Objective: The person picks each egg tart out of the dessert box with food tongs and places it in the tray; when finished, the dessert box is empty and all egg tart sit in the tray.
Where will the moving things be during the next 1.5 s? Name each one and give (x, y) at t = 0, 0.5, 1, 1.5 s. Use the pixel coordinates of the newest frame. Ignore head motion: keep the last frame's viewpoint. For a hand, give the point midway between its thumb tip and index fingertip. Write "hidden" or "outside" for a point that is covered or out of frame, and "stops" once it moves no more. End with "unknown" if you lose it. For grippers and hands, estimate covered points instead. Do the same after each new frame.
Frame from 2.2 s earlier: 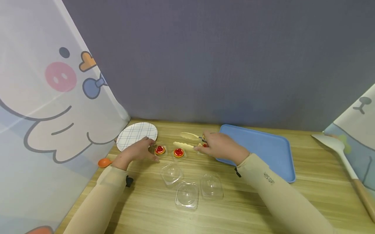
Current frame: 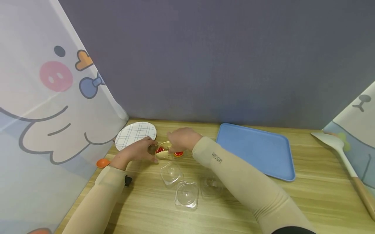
cream-tipped food tongs: (168, 150) (168, 150) (173, 143) hidden
right hand: (169, 148) (169, 149) (178, 147) unknown

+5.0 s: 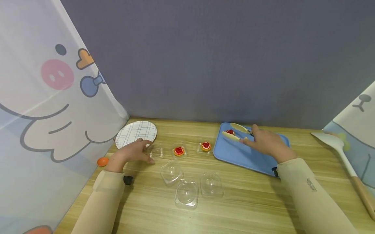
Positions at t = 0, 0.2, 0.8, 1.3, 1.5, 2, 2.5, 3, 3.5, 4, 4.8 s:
cream-tipped food tongs: (241, 133) (237, 133) (224, 135) (211, 138) (208, 139) (201, 142) (194, 147) (192, 149) (190, 150) stops
left hand: (150, 155) (149, 156) (157, 148) (169, 149) (171, 151) (174, 157) stops
right hand: (249, 140) (245, 141) (233, 144) (222, 146) (218, 148) (209, 151) (202, 154) (197, 155) (195, 155) stops

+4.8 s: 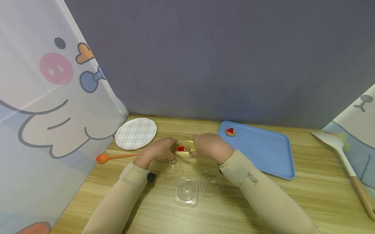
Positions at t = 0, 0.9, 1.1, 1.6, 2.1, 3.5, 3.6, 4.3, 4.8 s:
cream-tipped food tongs: (189, 150) (188, 149) (189, 149) (190, 149) (193, 148) (213, 142) (216, 142) (236, 138) (251, 137)
egg tart with red topping: (180, 150) (181, 149) (180, 149) (180, 148) (183, 146) (202, 138) (205, 138) (225, 133) (242, 132)
right hand: (193, 154) (192, 154) (193, 154) (194, 155) (198, 154) (219, 149) (222, 149) (245, 149) (261, 147)

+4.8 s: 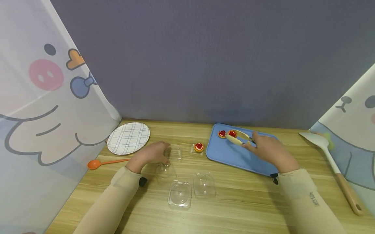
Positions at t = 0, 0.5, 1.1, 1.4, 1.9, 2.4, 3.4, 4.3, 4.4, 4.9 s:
cream-tipped food tongs: (241, 138) (245, 140) (243, 141) (243, 141) (243, 141) (243, 141) (245, 140) (223, 140) (220, 141) (208, 149)
left hand: (168, 157) (168, 157) (167, 157) (167, 157) (167, 157) (166, 156) (183, 144) (191, 146) stops
right hand: (251, 148) (254, 148) (251, 147) (251, 147) (252, 147) (252, 148) (253, 145) (232, 149) (228, 150) (215, 151)

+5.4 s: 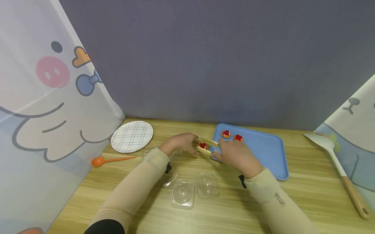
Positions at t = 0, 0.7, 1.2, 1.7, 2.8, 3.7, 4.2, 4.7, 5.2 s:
cream-tipped food tongs: (211, 149) (210, 149) (208, 148) (208, 149) (210, 149) (211, 148) (215, 142) (224, 140) (240, 144)
egg tart with red topping: (203, 146) (203, 146) (201, 146) (201, 145) (201, 146) (201, 145) (205, 139) (213, 136) (228, 141)
right hand: (219, 155) (217, 154) (215, 154) (216, 156) (217, 156) (217, 156) (222, 148) (231, 148) (247, 149)

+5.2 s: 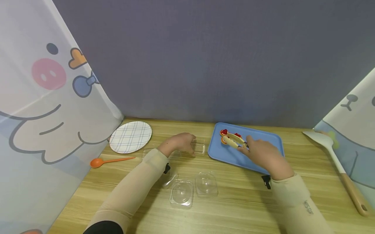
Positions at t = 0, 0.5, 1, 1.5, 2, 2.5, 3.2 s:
cream-tipped food tongs: (238, 142) (240, 144) (239, 144) (238, 144) (238, 144) (250, 143) (282, 147)
right hand: (245, 147) (247, 149) (246, 148) (247, 148) (247, 149) (257, 150) (291, 154)

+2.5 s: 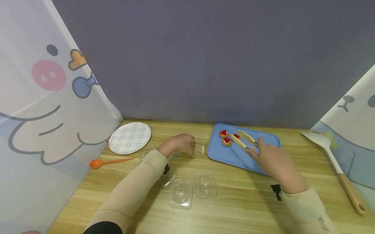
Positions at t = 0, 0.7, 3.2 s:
cream-tipped food tongs: (249, 143) (280, 148) (310, 165)
right hand: (256, 151) (289, 154) (321, 169)

